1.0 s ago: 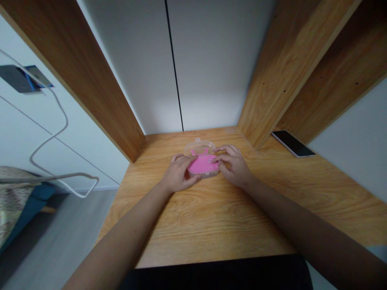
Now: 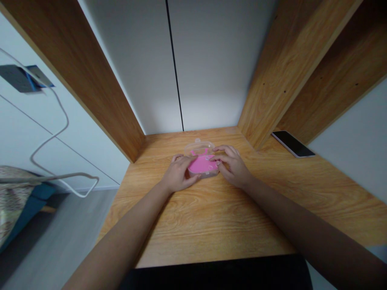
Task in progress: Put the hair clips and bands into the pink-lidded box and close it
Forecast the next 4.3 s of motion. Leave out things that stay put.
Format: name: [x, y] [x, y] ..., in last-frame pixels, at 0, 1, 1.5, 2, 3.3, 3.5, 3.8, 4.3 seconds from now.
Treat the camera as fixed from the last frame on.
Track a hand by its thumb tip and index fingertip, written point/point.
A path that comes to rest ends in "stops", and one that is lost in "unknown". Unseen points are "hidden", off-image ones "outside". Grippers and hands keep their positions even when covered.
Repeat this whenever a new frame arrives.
right hand: [219, 163]/[210, 160] [218, 158]/[212, 155] [217, 164]/[208, 157] [214, 168]/[205, 160] [214, 166]/[207, 161] [214, 164]/[209, 161] [213, 166]/[207, 161] [209, 170]/[203, 162]

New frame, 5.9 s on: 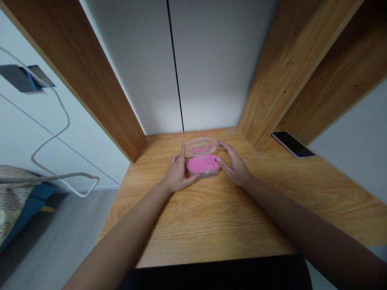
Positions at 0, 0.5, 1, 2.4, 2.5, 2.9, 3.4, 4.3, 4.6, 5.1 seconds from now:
left hand: [200, 176]/[184, 144] [200, 176]/[181, 143] [200, 176]/[183, 144] [200, 176]/[197, 154] stops
right hand: [217, 159]/[218, 142] [222, 156]/[221, 140] [221, 156]/[216, 156] [210, 175]/[203, 159] stops

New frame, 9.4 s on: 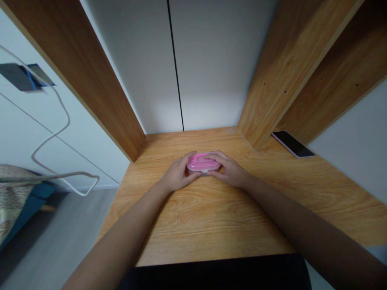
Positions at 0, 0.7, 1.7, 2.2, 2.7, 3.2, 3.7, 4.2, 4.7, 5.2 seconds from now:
clear plastic box with pink lid: [203, 164] [203, 164] [203, 165] [203, 164] [204, 160] [222, 144] [234, 141] [238, 142] stops
left hand: [200, 175]/[197, 153] [199, 175]/[196, 153] [200, 175]/[197, 153] [199, 175]/[194, 151] [198, 174]/[193, 150] [197, 174]/[199, 161] [197, 175]/[200, 164] stops
right hand: [209, 173]/[203, 157] [209, 173]/[203, 157] [209, 173]/[203, 157] [208, 172]/[203, 157] [210, 167]/[206, 152] [225, 155]/[228, 137] [229, 148]/[237, 138] [233, 146]/[239, 138] [210, 173]/[206, 174] [211, 171]/[206, 172]

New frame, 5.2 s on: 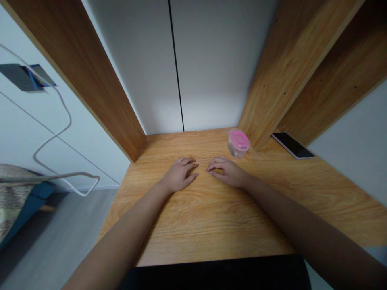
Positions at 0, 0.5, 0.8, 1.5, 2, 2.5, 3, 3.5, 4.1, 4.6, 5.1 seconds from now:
clear plastic box with pink lid: [239, 143] [239, 143] [239, 143] [239, 143] [239, 143] [239, 143] [239, 143] [238, 142] [237, 142] [222, 146] [204, 165]
right hand: [211, 172]/[207, 173] [211, 172]/[207, 173] [211, 172]/[206, 173] [211, 172]/[207, 173] [211, 172]/[207, 173] [211, 172]/[207, 173] [221, 157]/[215, 155] [232, 149]/[236, 138] [230, 147]/[236, 140] [222, 151]/[224, 145] [215, 171]/[208, 155]

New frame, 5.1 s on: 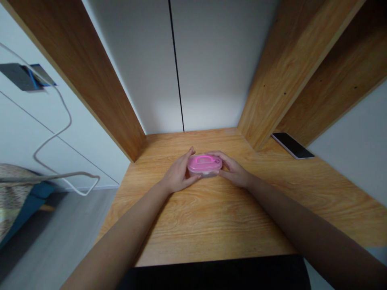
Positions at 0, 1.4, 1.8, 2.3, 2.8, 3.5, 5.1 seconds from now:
left hand: [199, 177]/[193, 148] [202, 180]/[202, 162] [204, 181]/[202, 160] [203, 180]/[201, 162] [202, 180]/[202, 162] [202, 180]/[202, 161] [233, 251]/[263, 263]
right hand: [215, 171]/[208, 155] [210, 166]/[208, 161] [207, 169]/[210, 166] [209, 168]/[212, 170] [209, 168]/[213, 170] [211, 165]/[212, 171] [215, 168]/[210, 154]

